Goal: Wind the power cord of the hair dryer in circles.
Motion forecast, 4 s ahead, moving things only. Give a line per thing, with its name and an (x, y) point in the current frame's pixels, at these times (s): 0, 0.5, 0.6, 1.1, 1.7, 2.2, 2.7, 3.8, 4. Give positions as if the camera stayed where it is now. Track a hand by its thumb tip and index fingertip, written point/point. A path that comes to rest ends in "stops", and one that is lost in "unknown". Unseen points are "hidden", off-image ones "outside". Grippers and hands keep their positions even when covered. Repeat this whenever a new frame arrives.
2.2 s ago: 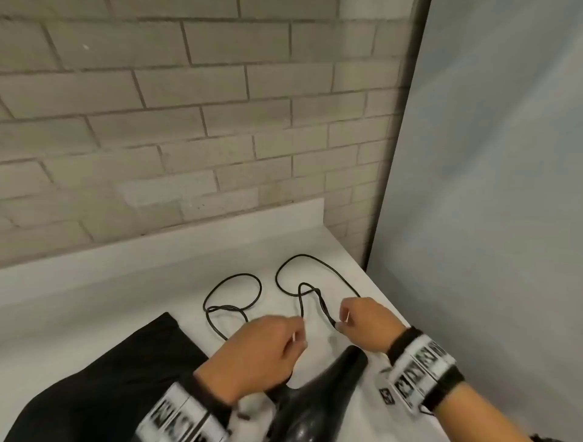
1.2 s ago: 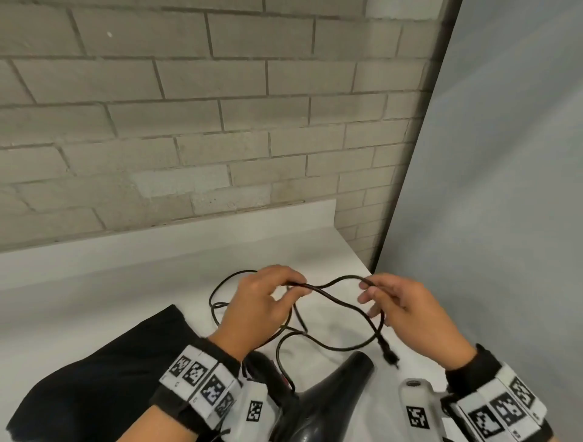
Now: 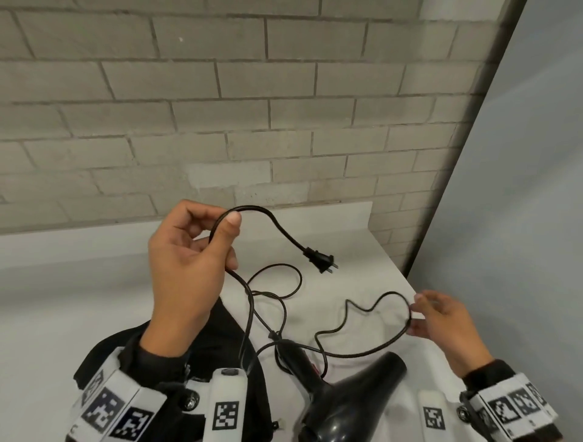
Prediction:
black power cord with plug: (278, 310) (297, 306) (305, 304) (319, 330) (324, 319) (293, 323) (256, 280) (236, 353) (217, 393)
black hair dryer: (344, 401) (344, 401) (344, 401) (344, 401) (344, 393) (307, 385) (271, 404) (216, 418) (218, 423)
left hand: (237, 215)/(228, 219) (314, 247)/(309, 247) (334, 266)/(331, 261) (273, 310)/(258, 303) (243, 288)/(257, 294) (247, 284)/(256, 302) (244, 286)/(263, 304) (138, 289)/(182, 295) (152, 293)/(200, 286)
right hand: (415, 295)/(413, 293) (271, 345)/(280, 305) (297, 313)/(293, 303) (403, 316)/(391, 309) (365, 225)/(352, 223) (323, 283)/(325, 278) (247, 339)/(239, 301) (295, 374)/(304, 379) (270, 398)/(290, 406)

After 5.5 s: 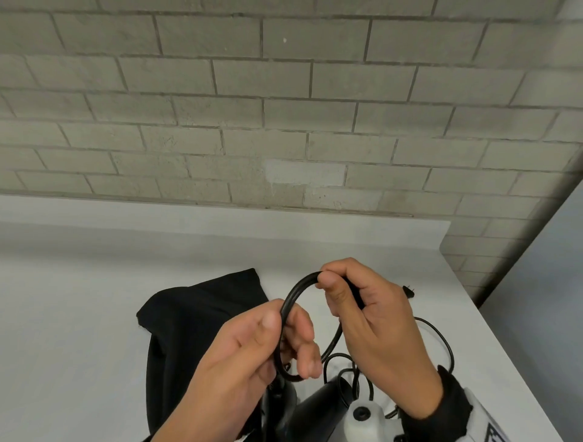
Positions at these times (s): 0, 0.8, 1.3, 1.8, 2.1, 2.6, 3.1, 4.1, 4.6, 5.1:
black power cord with plug: (305, 287) (317, 291) (315, 289) (310, 291) (307, 293) (286, 294) (297, 302) (326, 322) (332, 329) (340, 340)
black hair dryer: (308, 417) (324, 415) (320, 416) (319, 421) (312, 417) (302, 420) (309, 426) (327, 440) (323, 439) (342, 439)
left hand: (279, 310)/(310, 338) (281, 324)/(306, 345) (273, 317)/(300, 324) (295, 327)/(307, 336) (277, 315)/(289, 319) (258, 304)/(267, 291) unknown
right hand: (324, 276)/(315, 291) (337, 280)/(324, 294) (330, 308)/(311, 304) (320, 304)/(300, 297) (331, 345)/(315, 333) (375, 391)/(357, 398) unknown

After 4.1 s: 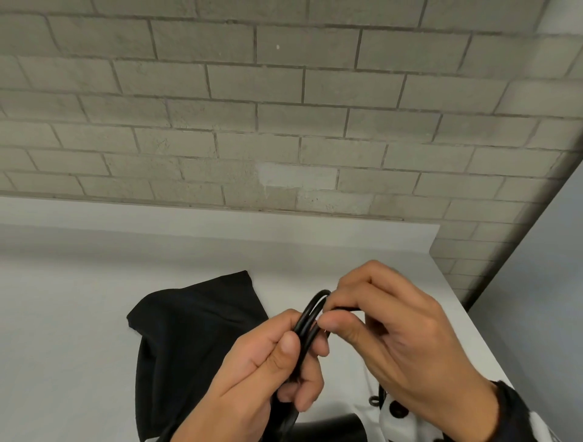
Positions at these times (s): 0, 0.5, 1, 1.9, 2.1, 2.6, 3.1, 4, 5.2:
black power cord with plug: (312, 319) (318, 326) (325, 336) (293, 301) (288, 297) (288, 300) (317, 324) (332, 354) (341, 357)
black hair dryer: (310, 432) (307, 431) (325, 431) (293, 415) (293, 416) (296, 425) (302, 435) (301, 439) (306, 440)
left hand: (298, 328)/(324, 349) (305, 335)/(323, 360) (317, 360)/(329, 382) (270, 306)/(281, 307) (279, 308)/(285, 308) (287, 310)/(303, 312) (318, 335)/(335, 340) (325, 372)/(350, 371) (315, 357)/(330, 381)
right hand: (321, 311)/(322, 315) (330, 318)/(304, 286) (331, 326)/(320, 329) (354, 418)/(351, 416) unknown

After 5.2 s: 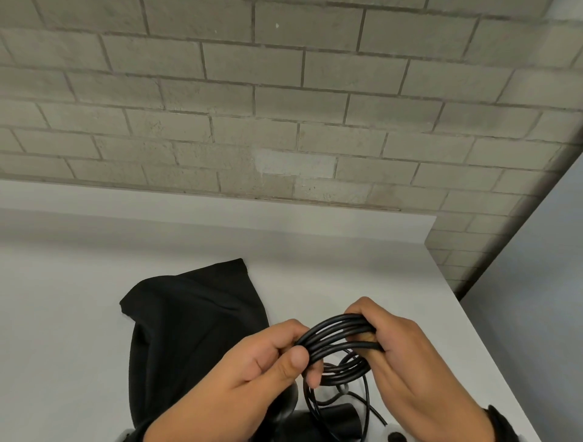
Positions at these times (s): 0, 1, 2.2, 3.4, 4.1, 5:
black power cord with plug: (337, 344) (335, 349) (319, 339) (316, 324) (300, 292) (298, 286)
black hair dryer: (301, 426) (300, 430) (307, 423) (304, 416) (286, 381) (282, 379)
left hand: (311, 343)/(325, 368) (318, 341)/(323, 343) (297, 320)/(309, 309) (296, 309)/(301, 297) (282, 273)/(285, 266) (285, 273)/(288, 266)
right hand: (354, 340)/(342, 345) (368, 310)/(361, 309) (312, 359)/(314, 329) (345, 396)/(341, 386) (393, 417)/(415, 431) (335, 325)/(335, 326)

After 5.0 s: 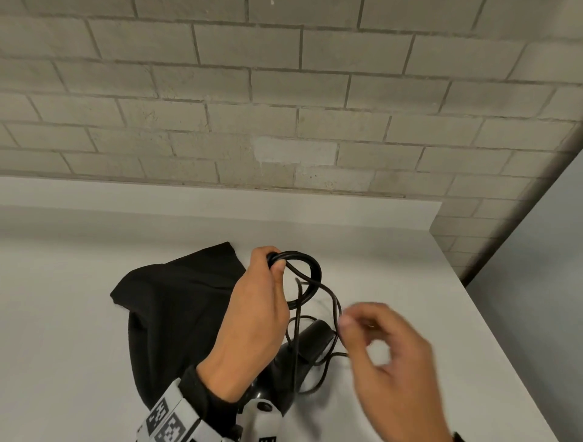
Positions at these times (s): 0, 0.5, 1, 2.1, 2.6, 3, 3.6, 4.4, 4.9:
black power cord with plug: (299, 278) (292, 276) (297, 275) (293, 275) (302, 281) (287, 273) (293, 273) (303, 283) (311, 297)
black hair dryer: (284, 374) (283, 369) (285, 361) (281, 364) (275, 381) (280, 362) (284, 363) (288, 370) (291, 377)
left hand: (285, 265)/(288, 258) (272, 257)/(276, 249) (281, 262)/(290, 262) (276, 259)/(285, 256) (290, 265)/(297, 263) (271, 255)/(278, 252) (276, 257)/(283, 253) (287, 264)/(294, 255) (318, 295)/(312, 279)
right hand: (338, 317)/(339, 318) (324, 419)/(328, 425) (347, 348)/(339, 340) (434, 439)/(430, 372) (290, 348)/(276, 338) (383, 434)/outside (431, 412)/(427, 363) (317, 322)/(296, 303) (309, 267)/(292, 270)

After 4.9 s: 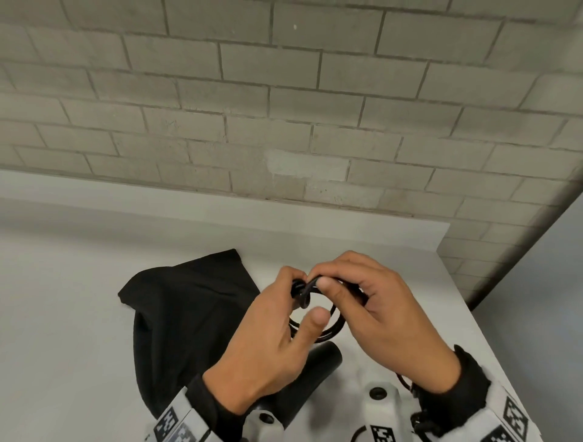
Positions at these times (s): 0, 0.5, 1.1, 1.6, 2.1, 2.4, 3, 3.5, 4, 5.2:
black power cord with plug: (319, 310) (323, 305) (319, 311) (322, 310) (316, 297) (312, 304) (311, 302) (311, 295) (305, 301) (305, 296)
black hair dryer: (296, 387) (298, 389) (297, 383) (299, 385) (291, 398) (292, 390) (296, 380) (297, 380) (297, 384) (288, 392)
left hand: (327, 309)/(320, 292) (319, 302)/(321, 303) (305, 298)/(313, 292) (311, 298)/(317, 292) (310, 300)/(314, 291) (308, 296)/(310, 288) (303, 280)/(304, 284) (295, 272)/(296, 277) (293, 281)/(294, 281) (298, 281)/(294, 280)
right hand: (319, 280)/(303, 282) (316, 267)/(305, 273) (330, 284)/(315, 292) (314, 308)/(305, 304) (297, 326)/(296, 307) (306, 351)/(322, 354) (311, 397)/(319, 374) (384, 427)/(403, 427) outside (309, 345)/(299, 344)

